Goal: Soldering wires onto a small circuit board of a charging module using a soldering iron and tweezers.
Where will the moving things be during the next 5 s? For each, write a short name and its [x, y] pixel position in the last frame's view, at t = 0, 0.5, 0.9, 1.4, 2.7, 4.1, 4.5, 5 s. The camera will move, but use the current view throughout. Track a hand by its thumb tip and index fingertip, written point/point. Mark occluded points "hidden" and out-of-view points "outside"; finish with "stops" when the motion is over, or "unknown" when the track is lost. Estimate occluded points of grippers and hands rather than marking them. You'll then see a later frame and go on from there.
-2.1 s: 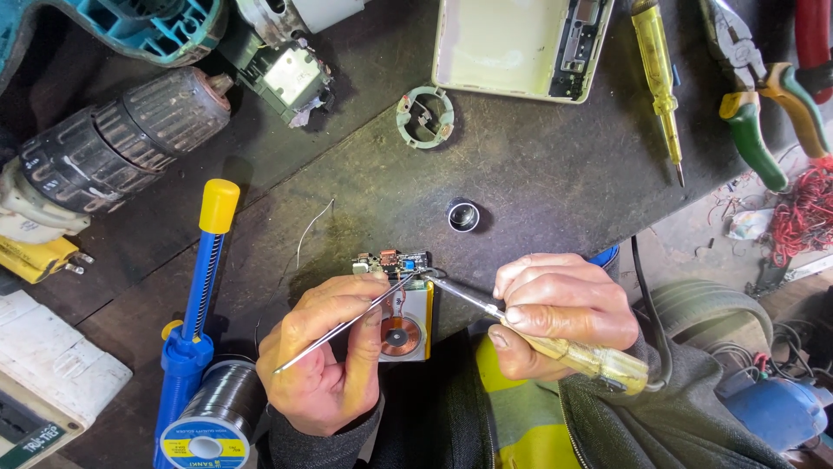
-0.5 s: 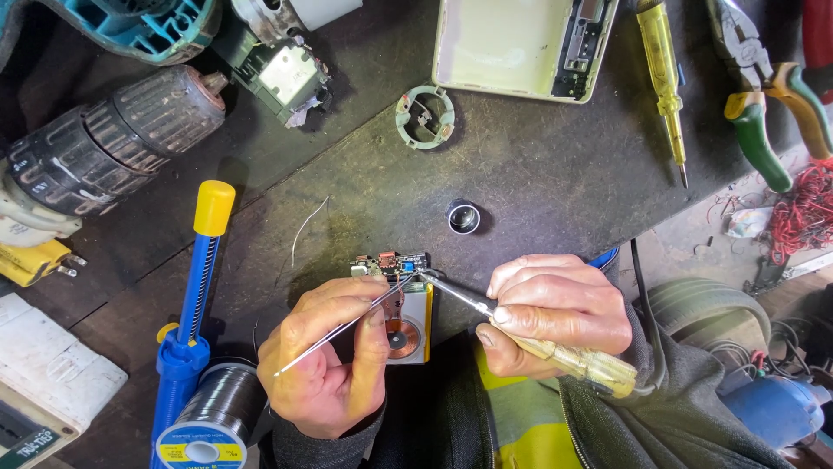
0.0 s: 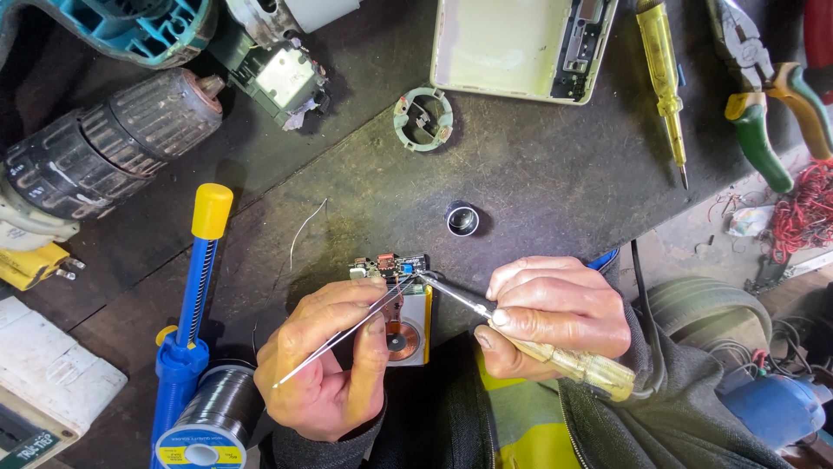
metal tweezers: [344, 332] [355, 345] [358, 347] [359, 345] [356, 340] stops
left hand: [374, 315]/[362, 304] [381, 325]/[376, 320] [387, 330]/[380, 324] [386, 330]/[379, 323] [383, 319]/[377, 315] stops

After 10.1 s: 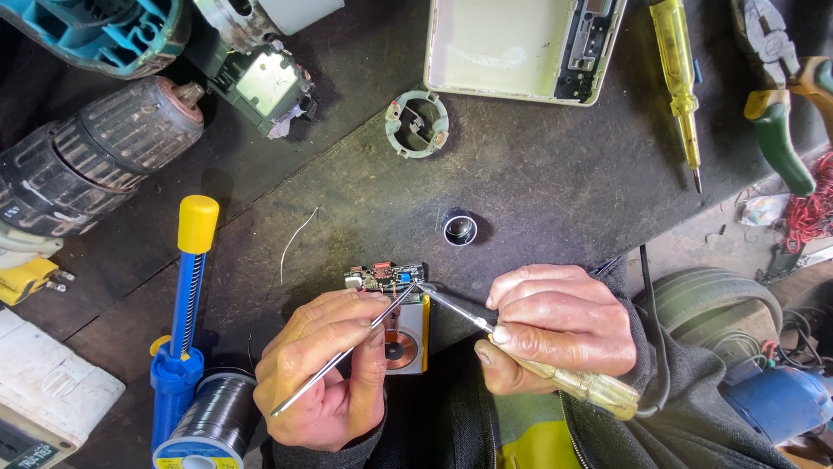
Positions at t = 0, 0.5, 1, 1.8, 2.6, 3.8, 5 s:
soldering iron with yellowed handle: [540, 369] [565, 348] [570, 350] [590, 353] [656, 361] [622, 368] [617, 374]
metal tweezers: [344, 352] [345, 353] [344, 360] outside [374, 348] [399, 453] [402, 440]
charging module with battery, copper coil and circuit board: [394, 322] [394, 322] [394, 322] [394, 322] [404, 307] [399, 302] [399, 302]
left hand: [374, 328]/[363, 327] [375, 331]/[366, 327] [378, 338]/[367, 329] outside [348, 355]/[365, 316] [418, 432]/[415, 418] [423, 421]/[416, 403]
right hand: [479, 345]/[494, 332] [532, 355]/[549, 337] [536, 356]/[550, 333] [548, 369]/[570, 351] [629, 373]/[639, 358] [610, 380]/[631, 359] [595, 383]/[616, 365]

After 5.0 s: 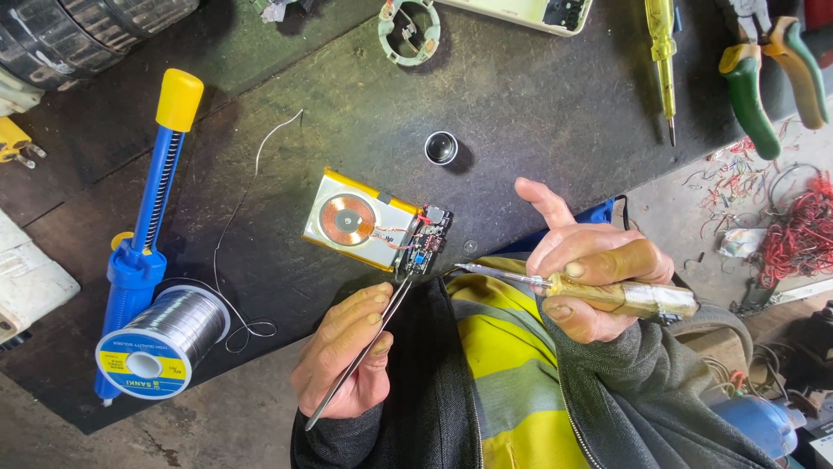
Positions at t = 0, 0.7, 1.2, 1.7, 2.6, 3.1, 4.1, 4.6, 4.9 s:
soldering iron with yellowed handle: [579, 290] [573, 307] [570, 312] [570, 316] [535, 330] [522, 327] [523, 319] stops
metal tweezers: [361, 354] [359, 350] [362, 347] [360, 346] [350, 333] stops
left hand: [384, 338]/[379, 322] [382, 327]/[378, 314] [384, 329]/[377, 314] [381, 322]/[375, 312] [378, 306]/[371, 297] stops
right hand: [558, 302]/[579, 281] [542, 313]/[565, 295] [531, 319]/[559, 297] [531, 321]/[560, 301] [478, 325]/[508, 308] [468, 318]/[496, 305] [472, 317]/[501, 297] stops

